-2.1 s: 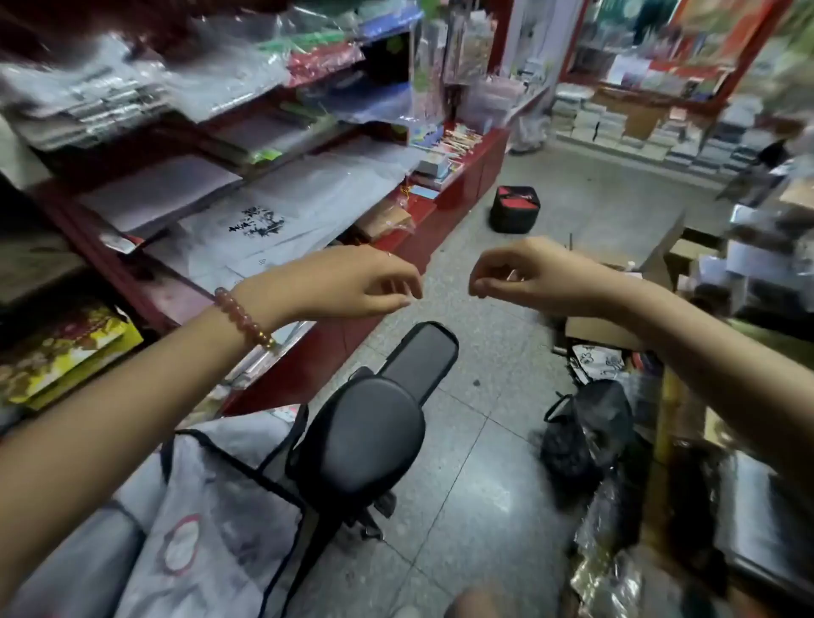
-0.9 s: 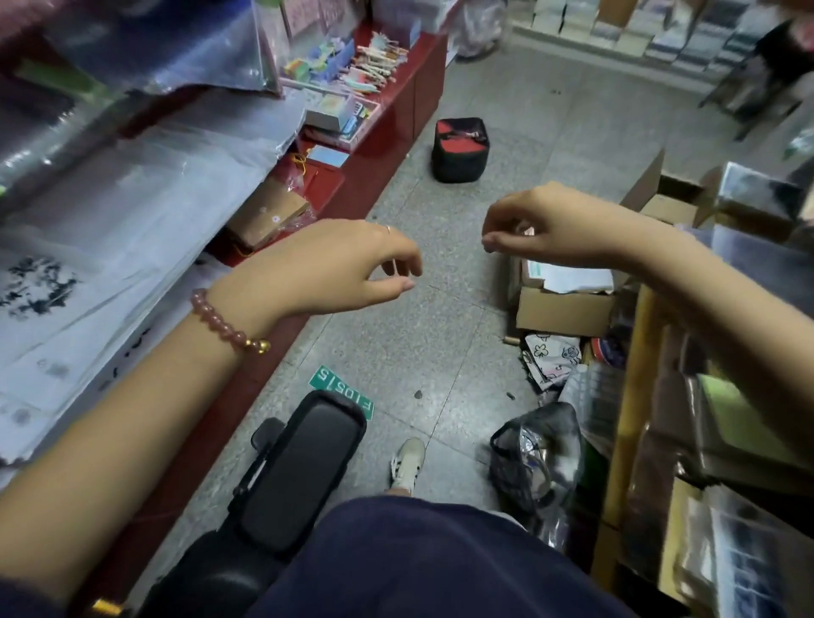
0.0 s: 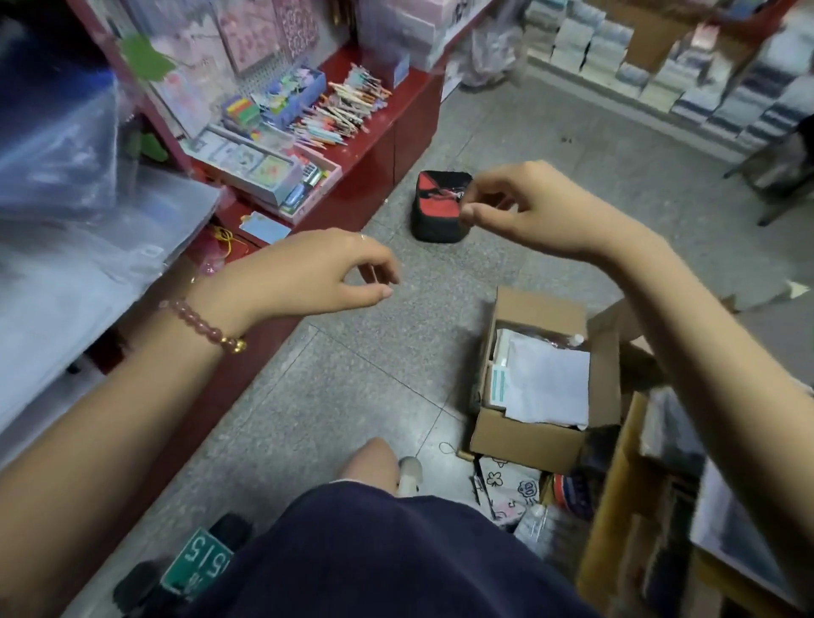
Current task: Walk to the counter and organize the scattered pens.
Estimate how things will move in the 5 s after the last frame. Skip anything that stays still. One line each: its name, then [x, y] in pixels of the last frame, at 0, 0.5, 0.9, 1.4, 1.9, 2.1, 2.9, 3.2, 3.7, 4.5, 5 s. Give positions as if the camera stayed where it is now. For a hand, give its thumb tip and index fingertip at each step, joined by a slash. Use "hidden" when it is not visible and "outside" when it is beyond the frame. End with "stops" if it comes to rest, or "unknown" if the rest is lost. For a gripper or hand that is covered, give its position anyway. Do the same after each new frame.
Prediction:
left hand: [391, 290]/[399, 283] [392, 94]/[397, 99] [401, 29]/[405, 35] outside outside outside outside outside [357, 10]/outside [343, 110]/[317, 114] [330, 116]/[309, 120]
right hand: [463, 205]/[466, 218] [436, 29]/[438, 44] outside outside outside outside outside outside outside/[371, 1] [364, 80]/[353, 73] [338, 102]/[329, 99]

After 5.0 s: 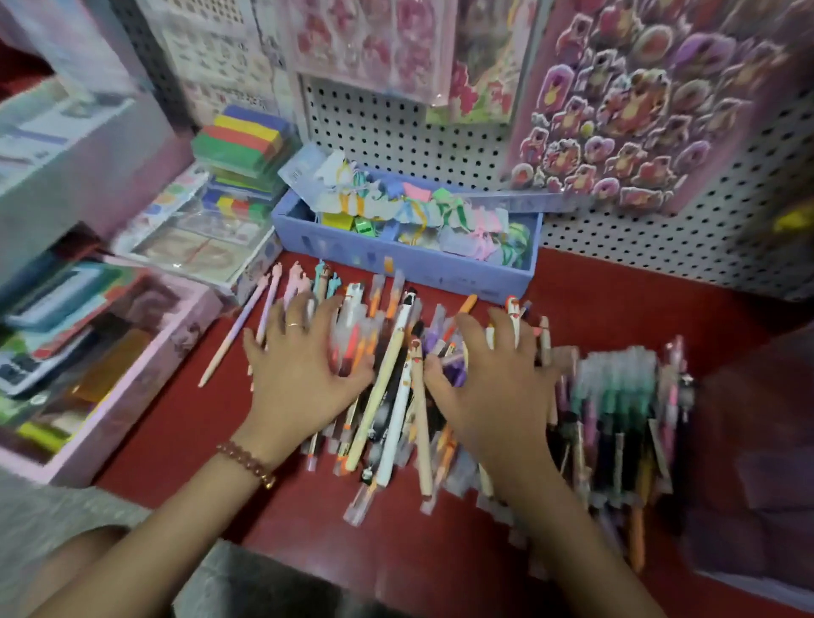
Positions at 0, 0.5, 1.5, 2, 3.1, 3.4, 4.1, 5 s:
pile of assorted pens: [426, 389] [426, 389] [426, 389] [453, 410] [505, 426] [520, 433] [560, 443] [536, 441]
left hand: [368, 357]/[336, 304] [366, 358]/[332, 303] [334, 362]/[238, 315] [345, 356]/[318, 384] [487, 372]/[434, 376] [508, 384]/[465, 385] [601, 384]/[483, 335] [500, 410]/[508, 352]
right hand: [432, 360]/[459, 328] [425, 341]/[461, 306] [491, 459]/[524, 398] [495, 448]/[511, 390] [485, 463]/[504, 421] [506, 488]/[517, 423] [617, 567]/[645, 459] [504, 556]/[504, 444]

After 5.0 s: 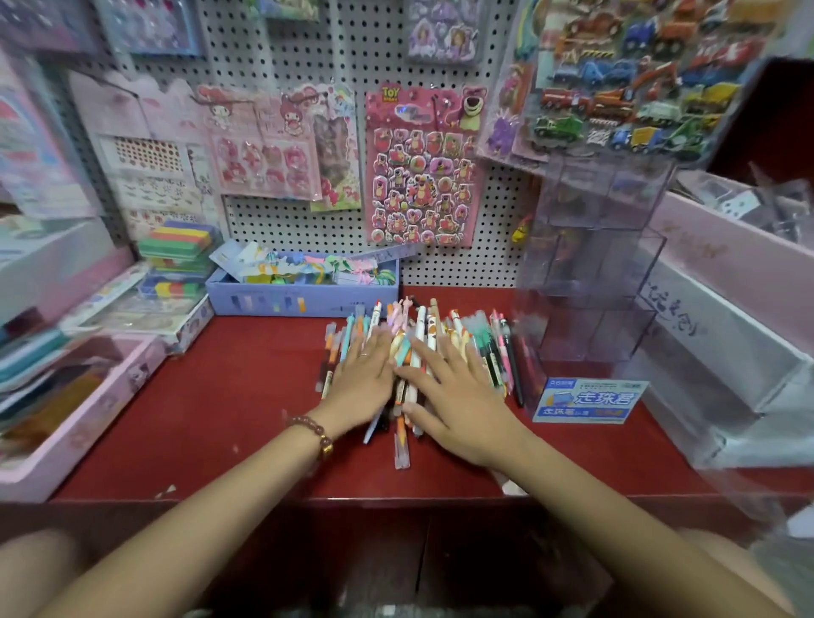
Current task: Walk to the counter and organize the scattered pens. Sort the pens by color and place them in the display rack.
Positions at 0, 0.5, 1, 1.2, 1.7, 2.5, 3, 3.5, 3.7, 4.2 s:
teal pen with character topper: hidden [398, 401] [398, 401] [398, 401] [397, 400] [338, 325] [278, 288] [354, 315] [390, 315] [589, 307]
pink-lilac pen with character topper: hidden hidden hidden hidden [371, 343] [352, 351] [341, 355] [362, 337] [404, 328] [599, 308]
left hand: [391, 357]/[389, 324] [393, 348]/[372, 315] [377, 343]/[350, 322] [380, 342]/[354, 318] [360, 333]/[351, 323] [338, 304]/[357, 321] [283, 292]/[296, 309] [364, 325]/[378, 346] [394, 336]/[407, 355] [533, 347]/[538, 335]
right hand: [401, 404]/[393, 361] [407, 382]/[402, 355] [411, 368]/[408, 357] [394, 365]/[405, 358] [390, 354]/[402, 364] [362, 285]/[361, 304] [354, 328]/[337, 333] [383, 325]/[367, 318] [418, 326]/[417, 296] [600, 271]/[590, 291]

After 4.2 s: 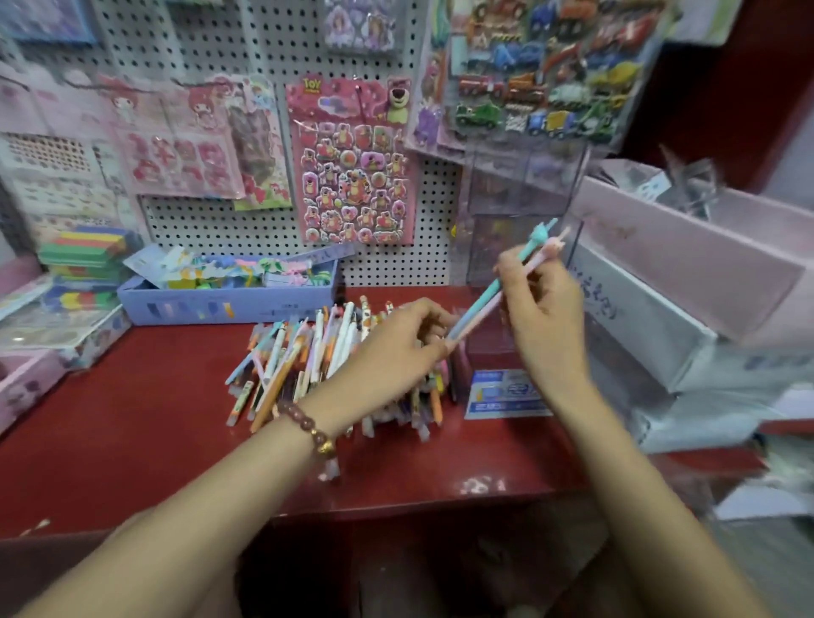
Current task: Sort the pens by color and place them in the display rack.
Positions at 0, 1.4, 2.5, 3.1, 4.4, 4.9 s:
teal pen with character topper: [493, 291] [482, 326] [466, 344] stops
pink-lilac pen with character topper: [505, 292] [480, 342] [474, 332] stops
teal pen with character topper: [253, 354] [253, 354] [253, 354] [253, 354] [330, 361] [350, 364]
pink-lilac pen with character topper: [263, 378] [263, 378] [263, 378] [263, 378] [273, 394] [238, 355]
left hand: [451, 338]/[454, 325] [475, 326]/[479, 322] [460, 340]/[444, 340] [239, 361]/[241, 353] [249, 369]/[259, 353] [214, 319]/[216, 302]
right hand: [503, 252]/[496, 274] [465, 351]/[476, 323] [474, 335]/[497, 332] [305, 358]/[314, 370] [311, 337]/[312, 362] [323, 336]/[319, 360]

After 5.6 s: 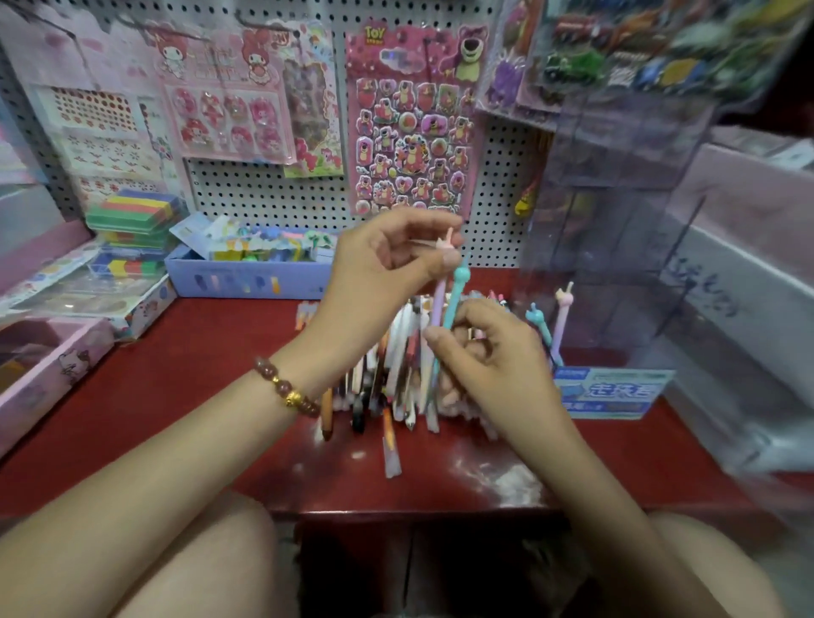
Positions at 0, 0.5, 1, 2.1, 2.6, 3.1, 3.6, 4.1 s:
pink-lilac pen with character topper: [560, 325] [560, 325] [560, 325] [556, 324] [554, 328] [543, 333] stops
teal pen with character topper: [445, 329] [655, 304] [587, 335] [576, 328] [567, 330] [560, 334] [558, 342] [555, 351]
pink-lilac pen with character topper: [438, 306] [688, 271] [584, 321] [570, 323] [557, 322] [546, 328] stops
left hand: [454, 253]/[460, 217] [529, 309]/[524, 292] [557, 318]/[542, 332] [554, 322]/[546, 320] [556, 330]/[550, 298] [546, 331]/[537, 282] [438, 300]/[449, 267] [322, 361]/[328, 343]
right hand: [425, 320]/[455, 348] [661, 280]/[668, 299] [578, 338]/[603, 349] [555, 340]/[583, 348] [571, 331]/[578, 322] [557, 339]/[576, 340] [496, 343]/[518, 344] [402, 370]/[417, 376]

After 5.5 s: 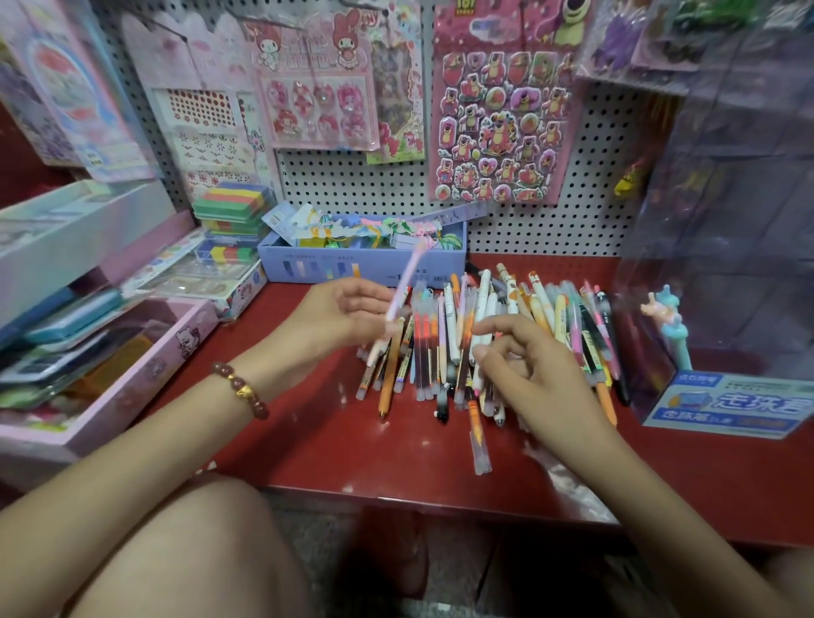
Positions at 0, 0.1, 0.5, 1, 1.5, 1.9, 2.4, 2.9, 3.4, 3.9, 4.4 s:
teal pen with character topper: [680, 353] [680, 353] [680, 353] [680, 353] [680, 353] [680, 353] [680, 353] [680, 353] [680, 353] [688, 335] [693, 336]
pink-lilac pen with character topper: [398, 299] [441, 325] [521, 352] [517, 354] [511, 361] [514, 362] [523, 348] [791, 296] [765, 326] [714, 327] [728, 339]
pink-lilac pen with character topper: [443, 338] [443, 338] [443, 338] [442, 344] [438, 338] [411, 332] [522, 278] [804, 277] [753, 318] [704, 325] [709, 334]
left hand: [396, 334]/[396, 302] [426, 370]/[433, 332] [442, 362]/[447, 341] [447, 387]/[447, 355] [428, 386]/[442, 346] [423, 337]/[435, 327] [485, 267]/[509, 269] [648, 312]/[670, 288] [694, 360]/[666, 348] [694, 320]/[655, 345] [698, 319]/[691, 290]
right hand: [473, 344]/[468, 331] [472, 335]/[467, 312] [536, 308]/[537, 346] [532, 314]/[517, 342] [524, 318]/[512, 349] [526, 317]/[515, 349] [546, 300]/[528, 336] outside/[795, 268] [735, 319]/[745, 296] [713, 342]/[703, 323] [690, 347]/[704, 337]

